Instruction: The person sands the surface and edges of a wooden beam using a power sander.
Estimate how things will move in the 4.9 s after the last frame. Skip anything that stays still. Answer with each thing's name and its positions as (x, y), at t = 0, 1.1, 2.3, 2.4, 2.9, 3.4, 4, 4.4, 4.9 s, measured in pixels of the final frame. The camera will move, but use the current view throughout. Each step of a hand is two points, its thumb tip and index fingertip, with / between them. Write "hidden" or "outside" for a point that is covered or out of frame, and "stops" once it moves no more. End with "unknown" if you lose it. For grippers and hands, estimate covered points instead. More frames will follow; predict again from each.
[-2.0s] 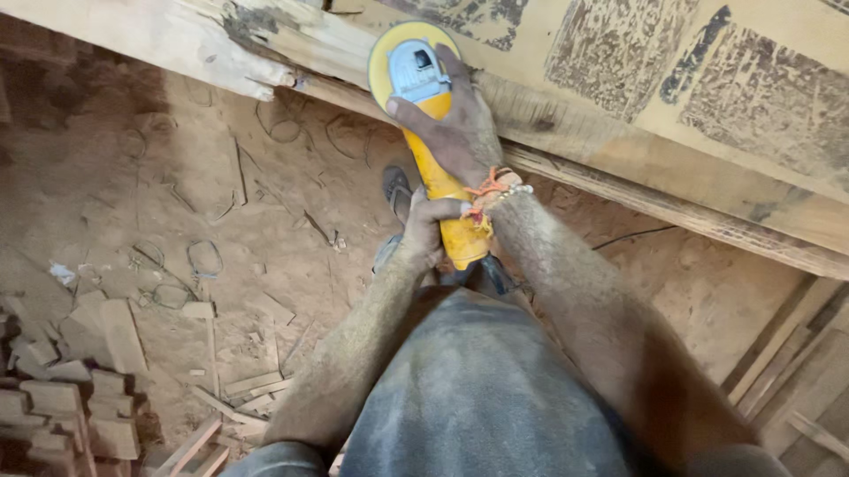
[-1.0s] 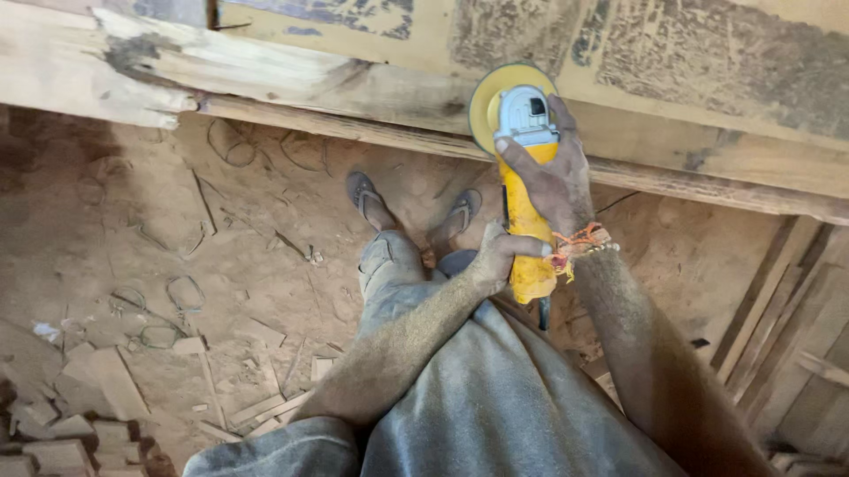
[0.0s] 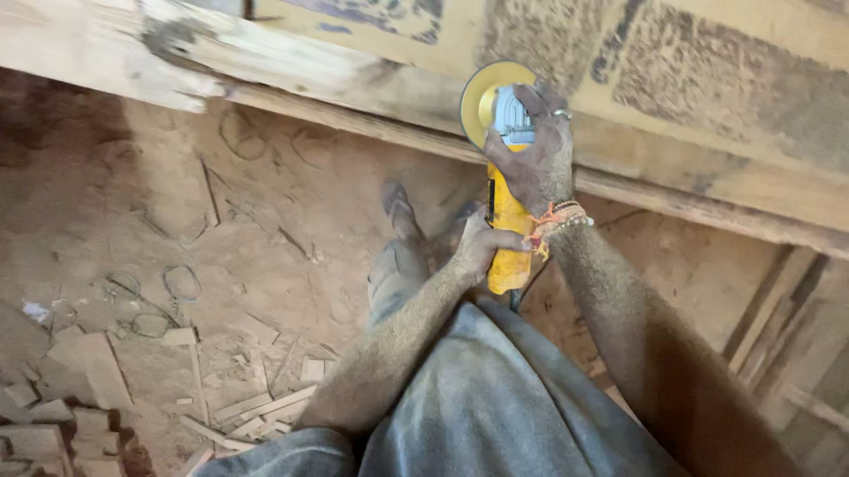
yellow angle grinder sander: (509, 175) (507, 189) (742, 226) (758, 229) (679, 230) (485, 207) (582, 216) (647, 227) (725, 237)
left hand: (522, 244)/(525, 214) (520, 257)/(522, 236) (730, 289)/(731, 271) (747, 294)/(752, 273) (681, 298)/(685, 279) (511, 268)/(516, 245) (604, 280)/(608, 254) (660, 293)/(664, 263) (734, 307)/(739, 284)
right hand: (494, 138)/(519, 92) (491, 149)/(521, 106) (753, 180)/(796, 153) (769, 182)/(815, 155) (677, 196)/(723, 161) (451, 187)/(488, 127) (551, 192)/(595, 136) (624, 202)/(662, 151) (707, 207)/(752, 162)

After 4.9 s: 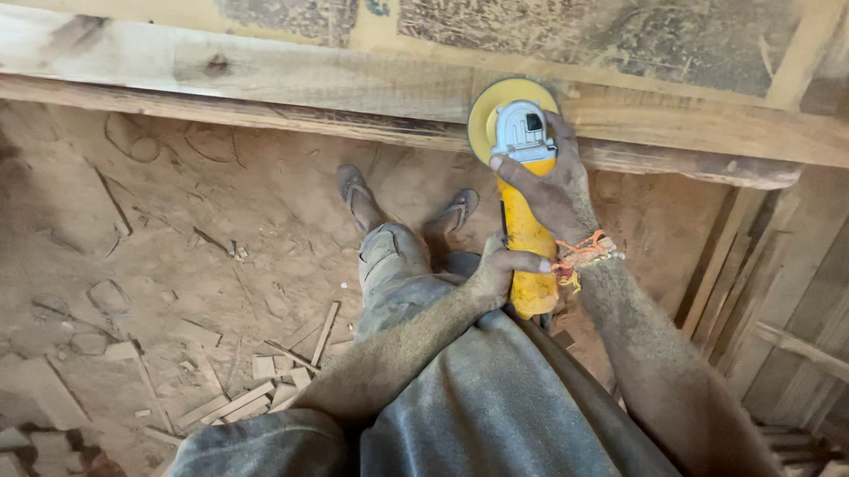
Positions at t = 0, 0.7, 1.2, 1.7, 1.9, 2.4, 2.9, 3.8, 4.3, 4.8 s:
yellow angle grinder sander: (525, 193) (637, 174) (434, 177) (326, 187) (387, 186) (489, 182) (581, 184) (635, 187) (450, 180) (533, 183)
left hand: (542, 265)/(552, 241) (645, 246)/(646, 231) (467, 244)/(473, 218) (367, 247)/(381, 225) (424, 249)/(433, 222) (509, 250)/(516, 222) (591, 255)/(600, 232) (647, 257)/(651, 241) (477, 242)/(483, 219) (556, 244)/(559, 222)
right hand: (495, 164)/(542, 111) (650, 132)/(683, 95) (398, 151)/(438, 85) (270, 165)/(311, 93) (334, 158)/(378, 91) (456, 150)/(506, 93) (561, 152)/(602, 102) (624, 155)/(666, 109) (412, 158)/(453, 91) (502, 152)/(548, 90)

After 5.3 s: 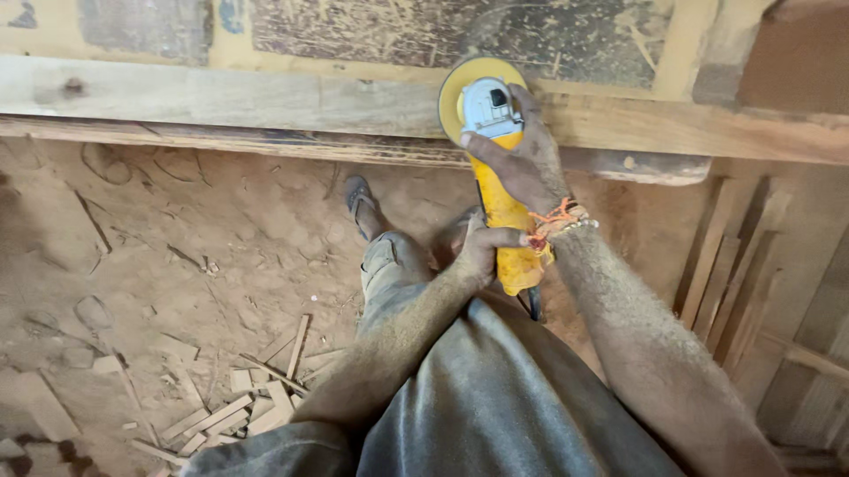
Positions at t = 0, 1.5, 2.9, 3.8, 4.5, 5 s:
yellow angle grinder sander: (499, 172) (325, 210) (612, 166) (386, 167) (222, 200) (189, 229)
long wooden beam: (444, 110) (444, 110) (444, 110) (444, 110) (444, 110) (468, 164)
left hand: (525, 240)/(533, 219) (371, 264)/(376, 247) (621, 240)/(623, 214) (429, 230)/(431, 202) (271, 259)/(269, 225) (244, 299)/(247, 251)
right hand: (467, 139)/(509, 85) (276, 196)/(300, 127) (610, 118)/(654, 77) (346, 137)/(350, 77) (231, 174)/(236, 104) (302, 155)/(309, 89)

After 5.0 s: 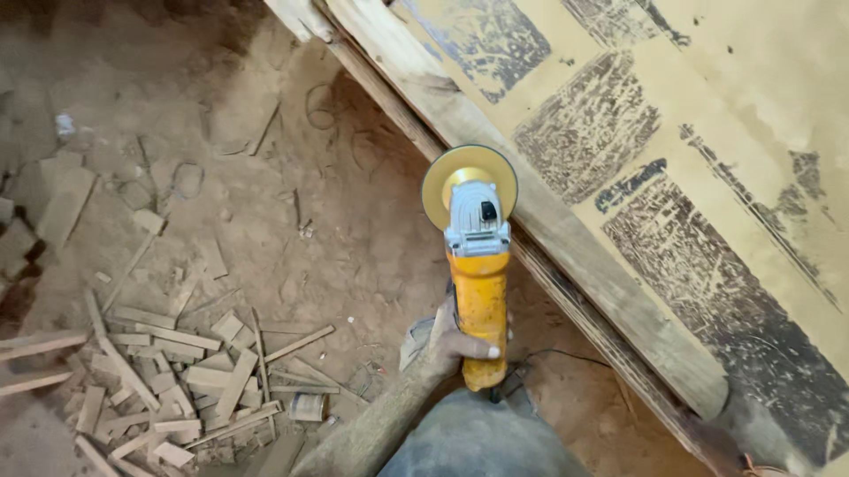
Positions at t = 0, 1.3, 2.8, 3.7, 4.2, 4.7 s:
yellow angle grinder sander: (478, 265) (567, 295) outside (526, 299) (454, 249) (591, 365)
left hand: (494, 354)/(504, 311) (560, 359)/(574, 328) outside (514, 360)/(528, 338) (452, 309)/(465, 298) (575, 424)/(584, 407)
right hand: (559, 254)/(603, 215) (568, 268)/(621, 234) outside (518, 261)/(570, 232) (439, 216)/(486, 187) (596, 338)/(642, 308)

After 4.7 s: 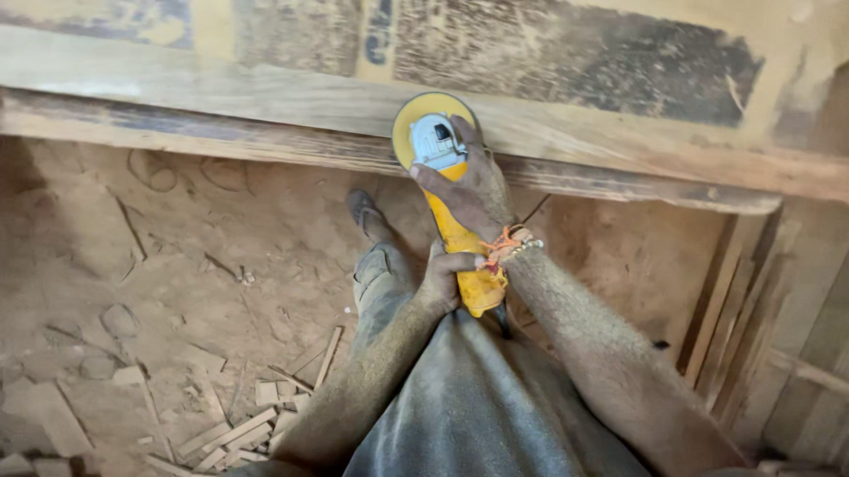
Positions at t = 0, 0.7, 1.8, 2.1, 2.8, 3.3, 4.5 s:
yellow angle grinder sander: (451, 201) (663, 203) (493, 205) (388, 204) (590, 212) (687, 190) (631, 205)
left hand: (477, 262)/(483, 242) (673, 270)/(675, 248) (525, 264)/(527, 243) (423, 251)/(425, 226) (617, 272)/(617, 252) (705, 256)/(711, 235) (653, 272)/(647, 247)
right hand: (417, 174)/(457, 117) (655, 165)/(703, 127) (460, 182)/(492, 124) (340, 193)/(371, 117) (566, 184)/(600, 131) (670, 156)/(722, 107) (611, 177)/(636, 131)

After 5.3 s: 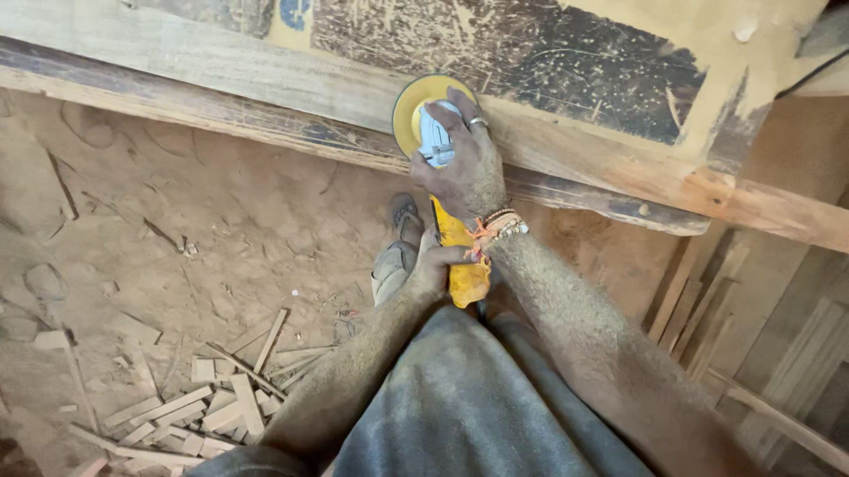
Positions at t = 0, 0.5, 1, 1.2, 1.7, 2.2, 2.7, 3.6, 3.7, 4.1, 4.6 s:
yellow angle grinder sander: (450, 189) (492, 185) (541, 186) (574, 192) (685, 205) (649, 193) (504, 185) (710, 225) (734, 225) (809, 222) (625, 210)
left hand: (474, 255)/(476, 238) (509, 251)/(514, 233) (555, 249)/(556, 237) (582, 255)/(584, 239) (688, 269)/(690, 246) (655, 257)/(656, 240) (530, 244)/(539, 233) (717, 285)/(722, 271) (741, 284)/(741, 269) (814, 287)/(812, 263) (640, 270)/(641, 252)
right hand: (418, 157)/(432, 106) (465, 152)/(483, 100) (521, 146)/(544, 102) (560, 150)/(586, 109) (690, 157)/(727, 125) (642, 149)/(680, 109) (476, 168)/(521, 111) (706, 183)/(751, 152) (729, 186)/(771, 156) (818, 182)/outside (604, 191)/(629, 134)

